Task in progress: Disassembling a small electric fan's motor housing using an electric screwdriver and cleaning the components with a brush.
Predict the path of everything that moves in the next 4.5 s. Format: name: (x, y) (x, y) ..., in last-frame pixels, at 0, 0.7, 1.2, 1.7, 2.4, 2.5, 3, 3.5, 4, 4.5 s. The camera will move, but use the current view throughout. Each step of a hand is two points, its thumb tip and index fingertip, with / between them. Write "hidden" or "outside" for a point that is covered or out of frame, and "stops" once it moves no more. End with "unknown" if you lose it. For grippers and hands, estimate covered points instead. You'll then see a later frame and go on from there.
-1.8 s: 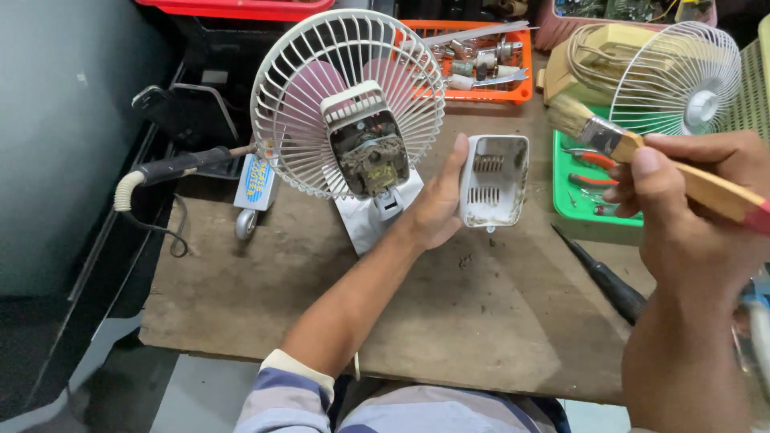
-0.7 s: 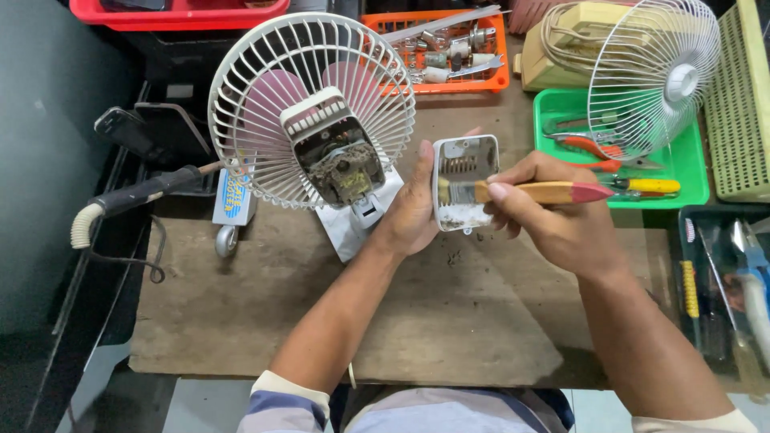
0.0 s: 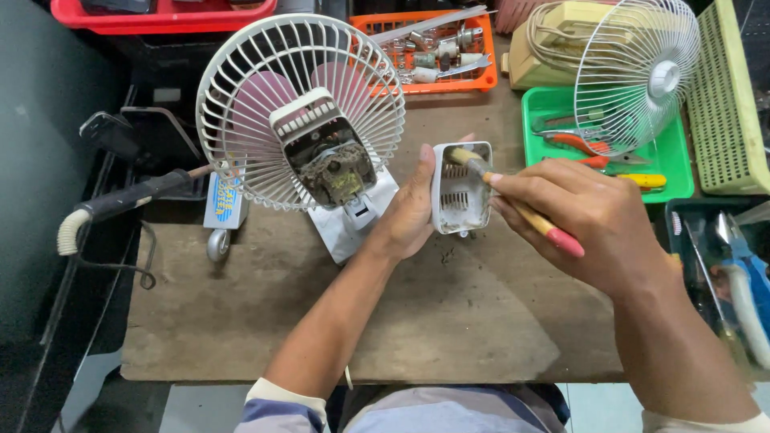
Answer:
white vented plastic motor cover: (462, 188) (464, 185) (468, 187) (470, 189) (468, 191) (468, 191) (471, 198) (475, 203) stops
wooden paintbrush with red tip: (515, 201) (536, 192) (535, 205) (537, 204) (530, 221) (513, 239) (535, 223) (542, 219) (541, 233) (531, 241)
left hand: (425, 148)/(475, 137) (441, 159)/(463, 138) (448, 161)/(474, 148) (446, 158)/(481, 169) (443, 154)/(482, 188) (446, 153)/(485, 181) (443, 162)/(491, 176) (455, 181)/(496, 168) (463, 193)/(495, 166) (466, 189)/(495, 167)
right hand: (497, 201)/(495, 183) (511, 188)/(514, 174) (511, 204)/(513, 194) (516, 198)/(517, 190) (510, 220)/(501, 208) (487, 240)/(477, 226) (512, 241)/(508, 214) (520, 229)/(508, 216) (519, 237)/(512, 223) (516, 240)/(513, 232)

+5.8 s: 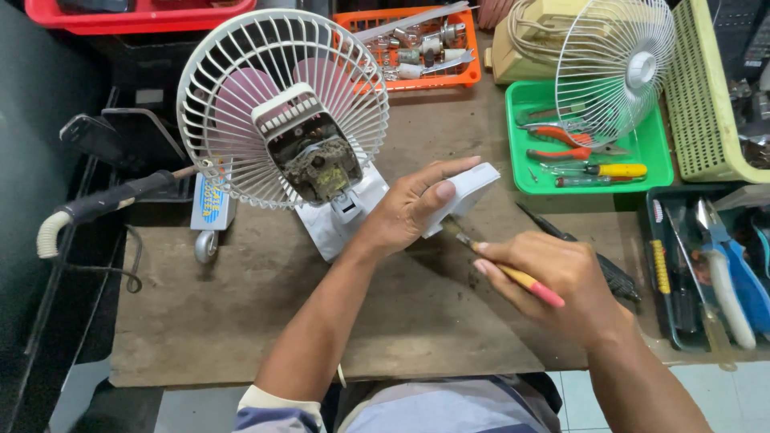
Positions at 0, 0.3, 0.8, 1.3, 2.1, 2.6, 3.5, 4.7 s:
white vented plastic motor cover: (461, 195) (455, 193) (450, 193) (456, 198) (461, 203) (461, 202) (373, 251) (355, 286)
wooden paintbrush with red tip: (502, 263) (515, 255) (507, 251) (518, 216) (517, 220) (511, 230) (464, 188) (493, 216)
left hand: (454, 181)/(477, 158) (432, 163)/(471, 152) (418, 149)/(466, 142) (431, 152)/(479, 154) (438, 169)/(477, 167) (438, 168)/(475, 167) (325, 259)/(373, 203) (319, 266)/(360, 261)
right hand: (484, 261)/(479, 257) (494, 253)/(489, 238) (485, 246)/(478, 235) (492, 218)/(489, 199) (491, 215)/(491, 217) (479, 226)/(476, 217) (458, 203)/(450, 187) (490, 236)/(474, 217)

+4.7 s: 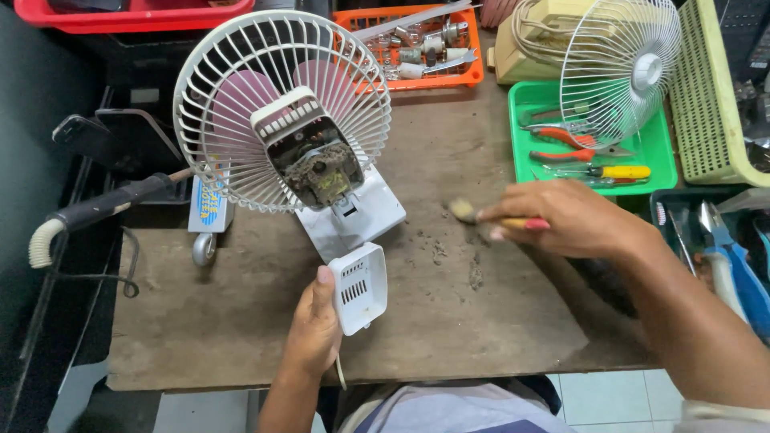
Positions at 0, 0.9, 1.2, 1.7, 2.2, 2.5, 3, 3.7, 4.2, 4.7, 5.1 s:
white vented plastic motor cover: (359, 289) (347, 299) (340, 303) (334, 302) (344, 297) (358, 292) (406, 316) (406, 321) (409, 321) (421, 302) (413, 289)
wooden paintbrush with red tip: (498, 219) (460, 243) (503, 278) (499, 292) (497, 274) (451, 275) (473, 306) (465, 318) (465, 318) (465, 318) (514, 232)
black electric screwdriver: (599, 277) (599, 277) (599, 277) (599, 277) (599, 277) (599, 277) (599, 277) (579, 255) (597, 183) (596, 170) (596, 170)
left hand: (322, 269)/(363, 263) (305, 282)/(354, 272) (295, 288)/(345, 269) (290, 292)/(343, 262) (298, 283)/(350, 256) (314, 276)/(363, 254) (368, 280)/(425, 270) (372, 277)/(441, 290) (380, 277)/(439, 287) (389, 260)/(441, 277) (375, 245)/(443, 251)
right hand: (496, 239)/(479, 220) (463, 251)/(436, 238) (496, 285)/(479, 267) (493, 290)/(494, 285) (487, 270)/(490, 270) (439, 271)/(441, 265) (455, 309)/(460, 294) (576, 283)/(583, 246) (615, 206)/(603, 176) (524, 291)/(500, 259) (500, 263)/(495, 227)

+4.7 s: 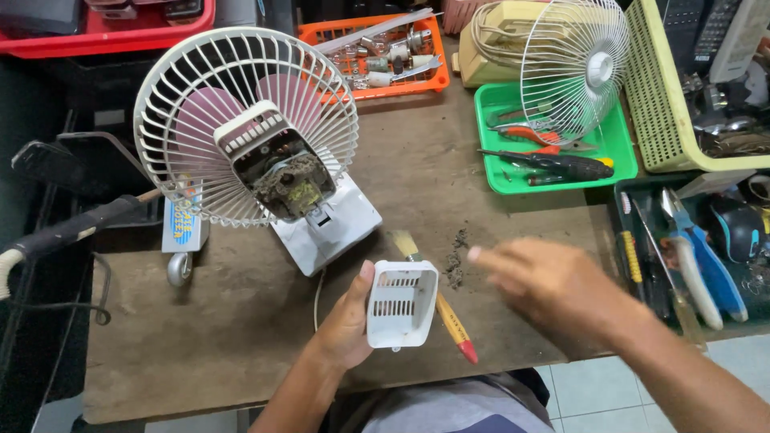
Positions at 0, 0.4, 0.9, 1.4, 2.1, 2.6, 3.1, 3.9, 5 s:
white vented plastic motor cover: (401, 304) (390, 291) (358, 305) (350, 310) (357, 308) (365, 304) (394, 282) (424, 228) (434, 229)
wooden paintbrush with red tip: (439, 298) (470, 227) (459, 191) (463, 333) (467, 295) (499, 275) (526, 245) (554, 291) (578, 272)
left hand: (366, 265)/(419, 278) (349, 251)/(418, 251) (318, 270)/(381, 269) (308, 276)/(372, 274) (315, 274)/(375, 271) (324, 272)/(383, 265) (387, 275)/(404, 256) (425, 220)/(432, 200) (406, 191)/(449, 209)
right hand: (499, 284)/(473, 255) (472, 259)/(463, 225) (458, 206)/(472, 203) (467, 350)/(458, 334) (468, 314)/(462, 298) (495, 289)/(492, 274) (521, 255)/(516, 243) (561, 310)/(551, 293) (568, 293)/(564, 277)

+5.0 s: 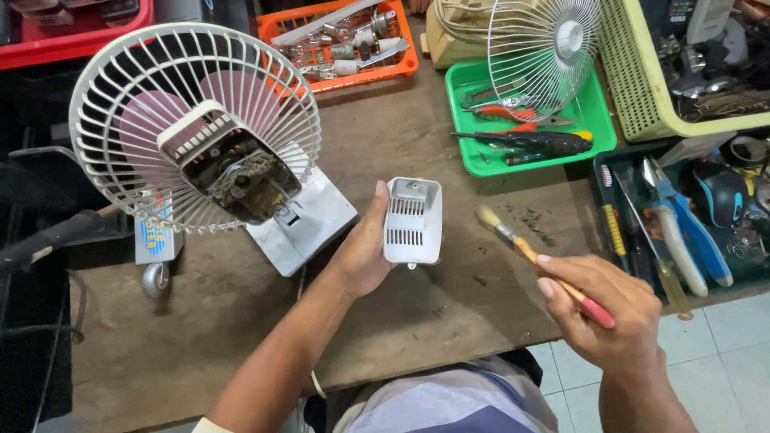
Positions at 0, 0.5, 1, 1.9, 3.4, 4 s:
white vented plastic motor cover: (413, 221) (407, 224) (408, 228) (406, 238) (411, 226) (411, 226)
wooden paintbrush with red tip: (541, 265) (444, 239) (444, 228) (457, 217) (458, 210) (449, 215)
left hand: (380, 185)/(427, 200) (374, 186)/(424, 199) (380, 184)/(428, 211) (384, 189)/(441, 231) (379, 189)/(423, 202) (382, 189)/(422, 203)
right hand: (547, 280)/(542, 263) (439, 255)/(424, 230) (441, 237)/(429, 225) (450, 217)/(437, 211) (451, 206)/(446, 208) (446, 218)/(439, 219)

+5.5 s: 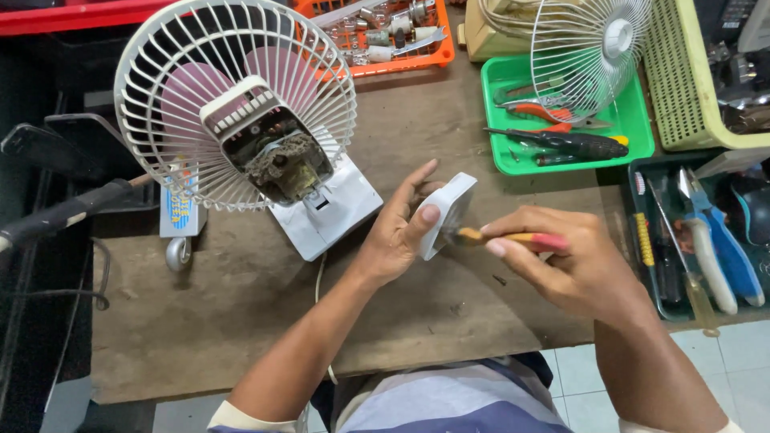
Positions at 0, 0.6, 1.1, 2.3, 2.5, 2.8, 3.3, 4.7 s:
white vented plastic motor cover: (446, 215) (444, 216) (439, 218) (460, 228) (465, 234) (460, 229) (444, 219) (433, 216)
wooden paintbrush with red tip: (505, 239) (479, 265) (486, 261) (575, 266) (600, 283) (567, 241) (561, 280) (524, 263)
left hand: (433, 208)/(433, 164) (426, 202)/(436, 168) (411, 183)/(442, 172) (482, 262)/(454, 190) (483, 264)/(458, 196) (480, 252)/(461, 197) (432, 204)/(448, 181) (418, 190)/(445, 193)
right hand: (494, 247)/(483, 239) (469, 278)/(464, 256) (484, 273)/(469, 260) (586, 275)/(582, 261) (632, 289)/(617, 272) (580, 242)/(575, 236) (567, 279)/(563, 274) (530, 283)/(530, 264)

